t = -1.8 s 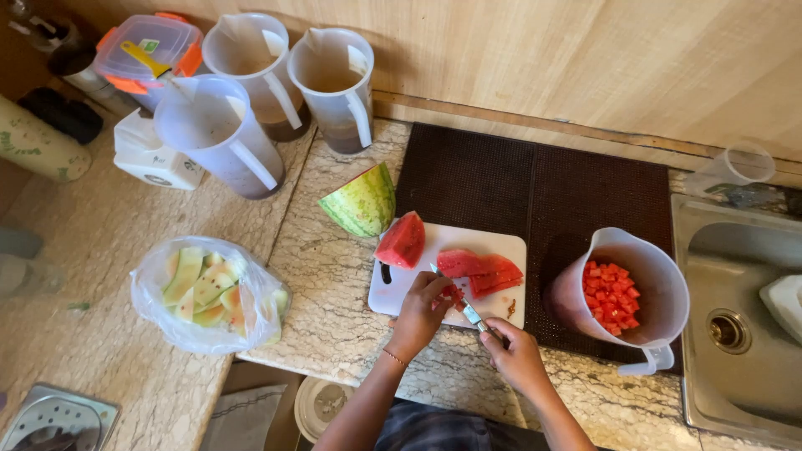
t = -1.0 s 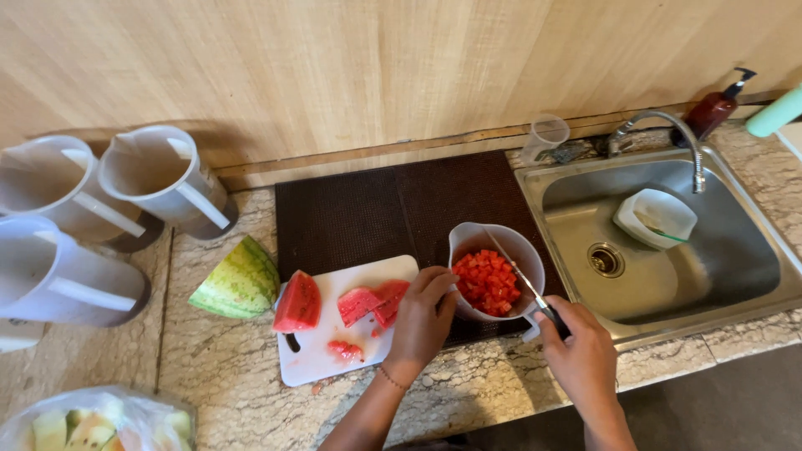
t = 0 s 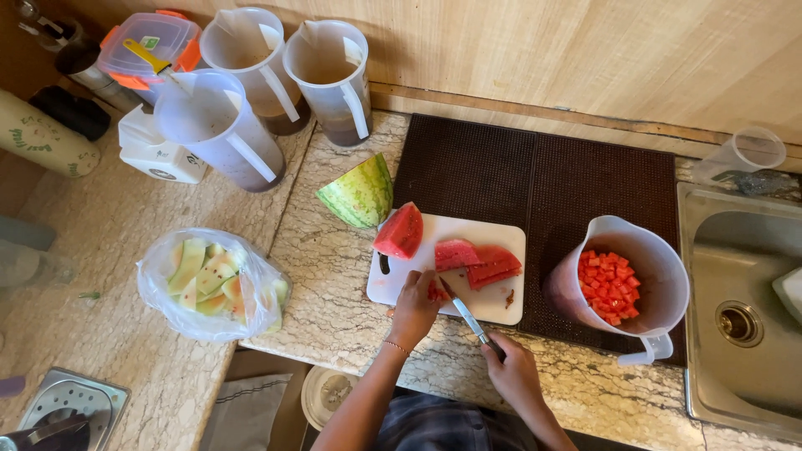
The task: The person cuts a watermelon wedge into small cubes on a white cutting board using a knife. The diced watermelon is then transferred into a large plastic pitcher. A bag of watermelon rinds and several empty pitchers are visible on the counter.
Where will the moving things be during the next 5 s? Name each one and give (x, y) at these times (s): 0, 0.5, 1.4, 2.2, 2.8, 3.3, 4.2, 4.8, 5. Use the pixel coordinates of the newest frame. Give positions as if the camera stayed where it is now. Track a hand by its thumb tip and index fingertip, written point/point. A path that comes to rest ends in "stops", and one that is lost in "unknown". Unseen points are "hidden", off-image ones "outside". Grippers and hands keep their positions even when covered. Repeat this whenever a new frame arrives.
kitchen knife with black handle: (471, 321) (449, 313) (673, 319) (589, 339) (437, 328) (520, 347) (468, 314) (450, 309) (448, 302)
flat red watermelon slice: (456, 254) (456, 254) (456, 254) (452, 259) (374, 245) (386, 257) (436, 279) stops
left hand: (438, 301)/(438, 288) (436, 301)/(432, 278) (481, 264)/(485, 258) (441, 258)/(450, 255) (369, 253)/(366, 243) (379, 262)/(376, 253) (430, 289)/(427, 268) (436, 292)/(438, 267) (435, 289)/(437, 265)
right hand: (482, 346)/(486, 334) (458, 333)/(456, 327) (674, 350)/(691, 337) (584, 377)/(596, 357) (447, 349)/(445, 336) (526, 377)/(530, 365) (465, 340)/(479, 327) (446, 326)/(457, 309) (443, 318)/(451, 307)

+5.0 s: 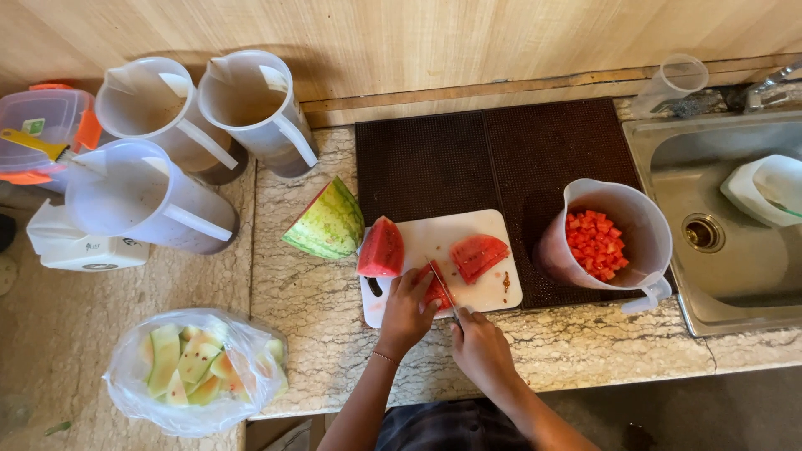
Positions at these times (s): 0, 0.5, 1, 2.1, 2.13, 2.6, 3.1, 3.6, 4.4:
kitchen knife with black handle: (454, 308) (479, 361) (445, 309) (444, 329) (447, 336) (453, 345) (444, 343) (504, 355) (478, 317)
left hand: (438, 300)/(431, 274) (429, 298)/(424, 271) (428, 300)/(427, 278) (424, 299)/(419, 280) (424, 299)/(420, 279) (416, 301)/(417, 289) (418, 300)/(417, 288) (415, 292)/(449, 282) (413, 322)/(412, 286)
right hand: (454, 326)/(458, 312) (488, 391)/(493, 373) (446, 327)/(446, 312) (447, 350)/(450, 344) (452, 358)/(455, 349) (457, 368)/(460, 362) (448, 367)/(453, 366) (509, 388)/(515, 376) (484, 340)/(488, 325)

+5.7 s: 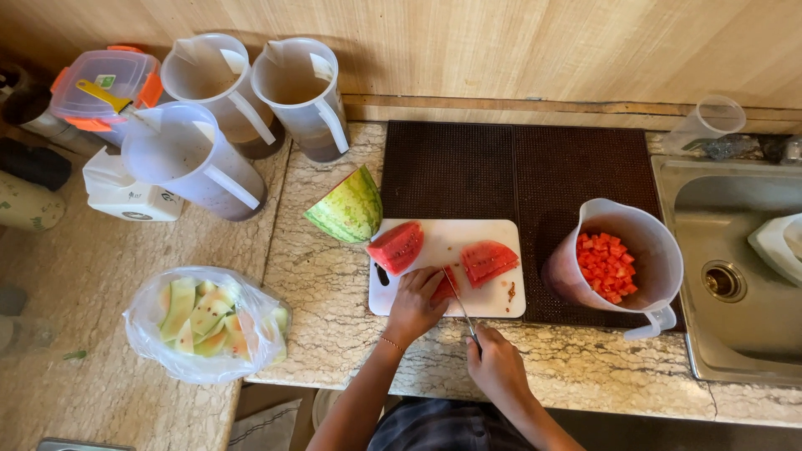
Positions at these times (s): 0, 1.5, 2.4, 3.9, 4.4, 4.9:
kitchen knife with black handle: (467, 319) (455, 312) (452, 320) (441, 327) (439, 321) (438, 328)
left hand: (448, 297)/(443, 274) (442, 298)/(433, 277) (436, 300)/(430, 278) (420, 303)/(413, 286) stops
right hand: (469, 339)/(474, 324) (457, 335)/(456, 343) (455, 341)/(460, 347) (446, 349)/(447, 356) (440, 344)/(441, 352) (443, 351)/(445, 357)

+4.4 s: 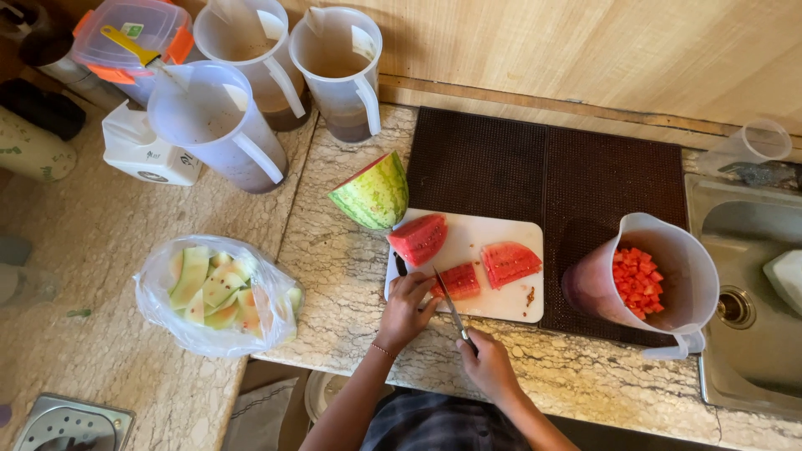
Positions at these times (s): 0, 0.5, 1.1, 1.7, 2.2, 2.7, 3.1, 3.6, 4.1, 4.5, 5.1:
kitchen knife with black handle: (457, 319) (457, 326) (475, 316) (502, 318) (483, 310) (491, 321) (627, 302) (729, 316) (757, 328) (553, 338) (478, 320)
flat red watermelon slice: (456, 282) (455, 282) (457, 282) (461, 282) (460, 282) (460, 284) (470, 281) (483, 278) (473, 290) (473, 290) (448, 287)
left hand: (440, 298)/(435, 282) (437, 297)/(430, 281) (437, 294)/(432, 280) (450, 306)/(435, 266) (451, 303)/(442, 274) (454, 304)/(441, 272) (489, 286)/(487, 259) (477, 276)/(485, 266) (666, 280)/(702, 245) (440, 291)/(443, 279) (442, 305)/(435, 281)
right hand: (457, 342)/(457, 351) (460, 350)/(462, 357) (481, 343)/(476, 340) (508, 342)/(500, 342) (490, 326)/(483, 334) (498, 330)/(488, 336) (634, 336)/(620, 322) (724, 352)/(740, 340) (747, 363)/(763, 348) (568, 375)/(558, 364) (482, 337)/(475, 332)

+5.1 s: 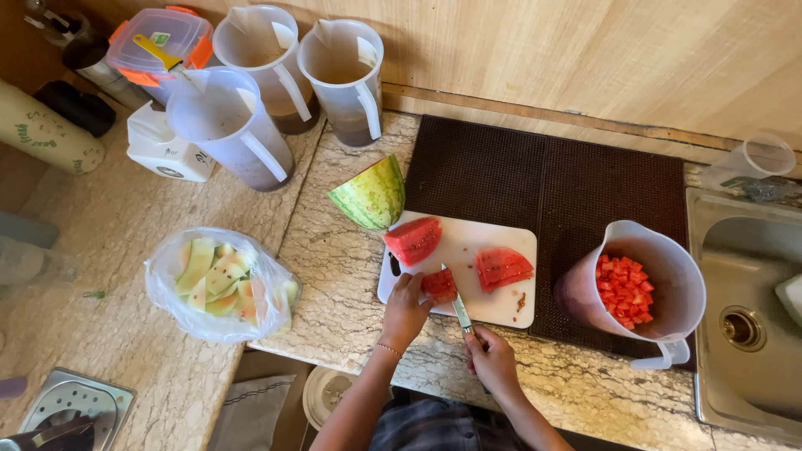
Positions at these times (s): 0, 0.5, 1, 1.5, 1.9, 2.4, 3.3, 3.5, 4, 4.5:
kitchen knife with black handle: (465, 319) (465, 325) (548, 318) (722, 333) (725, 339) (488, 330) (451, 321) (463, 318) (638, 322) (696, 340)
flat red watermelon slice: (439, 286) (437, 285) (451, 280) (467, 276) (437, 288) (437, 288) (434, 288) (443, 289) (454, 288) (454, 288)
left hand: (431, 303)/(426, 280) (432, 302)/(424, 276) (460, 297)/(456, 271) (473, 277)/(482, 268) (631, 292)/(657, 253) (435, 315)/(421, 277) (436, 303)/(433, 279) (451, 302)/(448, 279) (623, 294)/(633, 260) (422, 293)/(432, 279)
right hand: (467, 335)/(461, 330) (468, 331)/(462, 338) (553, 336)/(545, 339) (716, 364)/(736, 356) (720, 376)/(734, 365) (493, 350)/(486, 350) (454, 329)/(449, 329) (467, 331)/(463, 330) (630, 353)/(646, 335) (687, 372)/(708, 360)

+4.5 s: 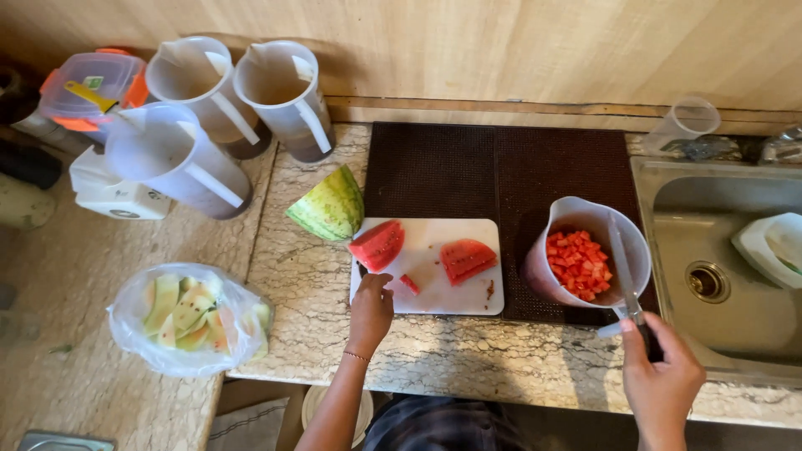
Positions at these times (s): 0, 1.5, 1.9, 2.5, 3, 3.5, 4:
kitchen knife with black handle: (630, 294) (636, 317) (565, 318) (461, 333) (441, 301) (434, 289) (454, 308)
flat red watermelon slice: (466, 258) (473, 256) (436, 255) (404, 280) (410, 277) stops
left hand: (383, 292)/(391, 277) (471, 260)/(467, 241) (433, 251)/(428, 252) (390, 297)/(383, 277) (413, 290)/(401, 265) stops
right hand: (626, 325)/(643, 311) (629, 358)/(633, 342) (566, 352)/(570, 335) (470, 362)/(471, 341) (444, 316)/(449, 297) (439, 303)/(435, 281) (467, 330)/(465, 322)

